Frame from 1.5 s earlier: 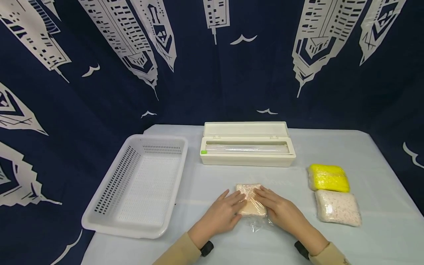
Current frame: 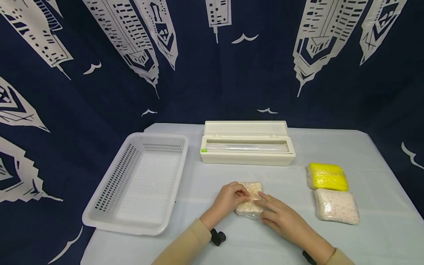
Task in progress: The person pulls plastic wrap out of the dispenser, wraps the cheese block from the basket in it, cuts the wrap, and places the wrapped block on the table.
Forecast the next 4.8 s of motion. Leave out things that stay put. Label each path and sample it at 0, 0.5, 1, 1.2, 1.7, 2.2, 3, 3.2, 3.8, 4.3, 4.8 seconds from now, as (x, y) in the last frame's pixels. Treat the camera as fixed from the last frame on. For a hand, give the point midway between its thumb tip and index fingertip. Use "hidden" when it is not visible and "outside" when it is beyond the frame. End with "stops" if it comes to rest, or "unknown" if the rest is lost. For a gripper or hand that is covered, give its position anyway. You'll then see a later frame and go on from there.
left hand: (253, 198) (251, 196) (247, 193) (249, 196) (256, 206) (239, 202) (251, 210) (246, 206) (241, 198) (239, 182) (242, 205)
right hand: (264, 219) (260, 204) (262, 202) (262, 200) (255, 204) (258, 185) (257, 186) (261, 189) (264, 198) (267, 192) (269, 206)

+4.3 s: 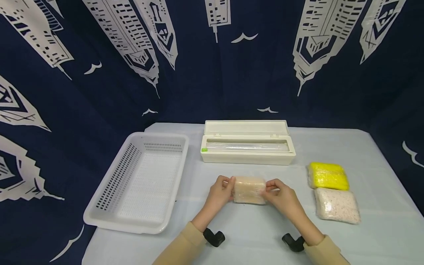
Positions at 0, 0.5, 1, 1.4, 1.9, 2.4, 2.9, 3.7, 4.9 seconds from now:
plastic-wrapped cream speckled cheese block: (250, 190) (251, 200) (251, 203) (251, 203) (251, 203) (252, 203) (253, 204) (341, 229) hidden
left hand: (239, 181) (242, 203) (241, 204) (234, 193) (248, 202) (229, 184) stops
right hand: (267, 191) (269, 205) (268, 207) (264, 203) (262, 204) (264, 204) (266, 204) (357, 231) unknown

